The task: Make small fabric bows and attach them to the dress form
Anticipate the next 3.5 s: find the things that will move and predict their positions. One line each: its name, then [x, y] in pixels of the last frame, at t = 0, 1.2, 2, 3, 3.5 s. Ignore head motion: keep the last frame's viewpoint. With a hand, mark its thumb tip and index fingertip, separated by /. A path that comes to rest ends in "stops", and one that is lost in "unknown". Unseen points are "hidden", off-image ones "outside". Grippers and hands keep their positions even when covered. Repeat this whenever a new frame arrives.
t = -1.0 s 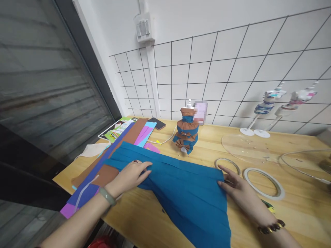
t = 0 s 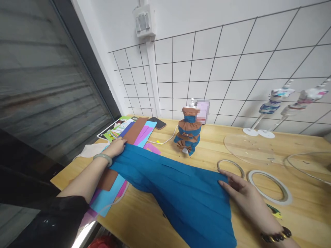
large teal fabric sheet: [176, 186] [159, 171] [163, 182] [161, 185] [165, 183]
left hand: [125, 146]/[128, 143] [121, 103]/[120, 101] [163, 131]/[163, 123] [169, 170]/[168, 157] [130, 159]/[131, 156]
right hand: [221, 182]/[218, 173] [204, 195]/[210, 206] [196, 205]/[189, 199] [196, 202]/[191, 192] [205, 188]/[204, 184]

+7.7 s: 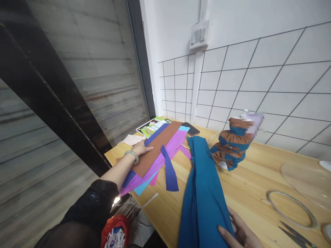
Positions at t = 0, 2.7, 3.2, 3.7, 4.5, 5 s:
large teal fabric sheet: [204, 193] [157, 163] stops
small dark blue fabric strip: [170, 171] [171, 142] [170, 142] [235, 212] [234, 215] [233, 215]
left hand: [153, 147]/[147, 140] [173, 134]/[174, 134] [172, 137]/[174, 136] [239, 191]/[237, 192] [234, 195]/[235, 202] [240, 207]/[233, 212]

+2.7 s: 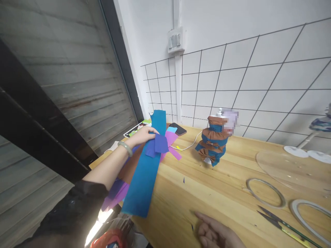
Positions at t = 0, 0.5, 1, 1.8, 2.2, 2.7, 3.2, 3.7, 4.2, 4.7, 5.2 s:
small dark blue fabric strip: [158, 145] [158, 145] [220, 206] [220, 210] [220, 210] [220, 204] [217, 210] [224, 215] [218, 207] [221, 206] [217, 210]
left hand: [158, 137]/[160, 137] [159, 140]/[161, 139] [221, 186]/[220, 187] [218, 190]/[219, 197] [223, 201]/[218, 207] [227, 196]/[231, 193] [221, 190]/[224, 199] [227, 202]/[230, 208] [219, 188]/[220, 193] [217, 186]/[218, 188] [220, 191]/[224, 193]

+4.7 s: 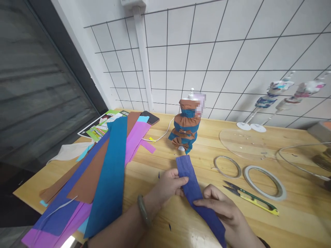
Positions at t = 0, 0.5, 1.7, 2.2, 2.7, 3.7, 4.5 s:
small dark blue fabric strip: [197, 196] [193, 201] [197, 189] [198, 191] [198, 191] [205, 207] [209, 204]
left hand: [193, 179]/[192, 178] [196, 184]/[198, 183] [204, 194]/[206, 189] [205, 194]/[208, 194] [199, 183]/[200, 192] unknown
right hand: [202, 210]/[192, 207] [199, 212]/[187, 208] [205, 195]/[196, 199] [204, 193]/[198, 194] [204, 194]/[197, 194] [207, 189]/[206, 193] [212, 185]/[212, 189]

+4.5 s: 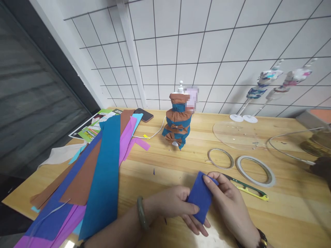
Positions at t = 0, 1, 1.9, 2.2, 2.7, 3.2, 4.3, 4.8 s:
small dark blue fabric strip: [201, 197] [200, 200] [198, 209] [192, 194] [191, 195] [192, 198] [192, 195] [191, 192]
left hand: [205, 212]/[209, 221] [206, 224]/[205, 233] [202, 214]/[202, 212] [199, 192]/[201, 194] [191, 181]/[188, 193] [188, 183]/[188, 190] [192, 184]/[190, 190] [193, 188]/[191, 189]
right hand: [204, 178]/[205, 181] [203, 180]/[202, 184] [201, 183]/[199, 189] [199, 181]/[193, 175] [197, 188]/[190, 185] [201, 189]/[192, 189] [201, 189]/[190, 188] [202, 185]/[193, 179]

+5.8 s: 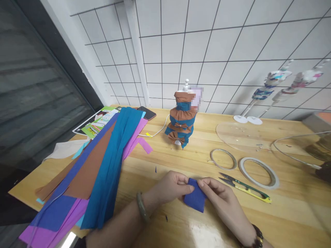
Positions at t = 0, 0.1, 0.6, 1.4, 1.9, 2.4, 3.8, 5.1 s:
small dark blue fabric strip: [195, 195] [194, 191] [192, 183] [196, 181] [197, 184] [195, 184] stops
left hand: [198, 189]/[194, 193] [196, 186]/[194, 189] [189, 179]/[184, 161] [193, 185]/[197, 178] [193, 184]/[196, 184] [196, 183]/[194, 181] [195, 182]/[191, 190] [195, 185]/[193, 186]
right hand: [200, 183]/[196, 189] [201, 182]/[196, 179] [196, 190]/[191, 181] [197, 189]/[192, 179] [198, 187]/[192, 185] [199, 183]/[197, 189] [200, 183]/[196, 176] [197, 189]/[194, 176]

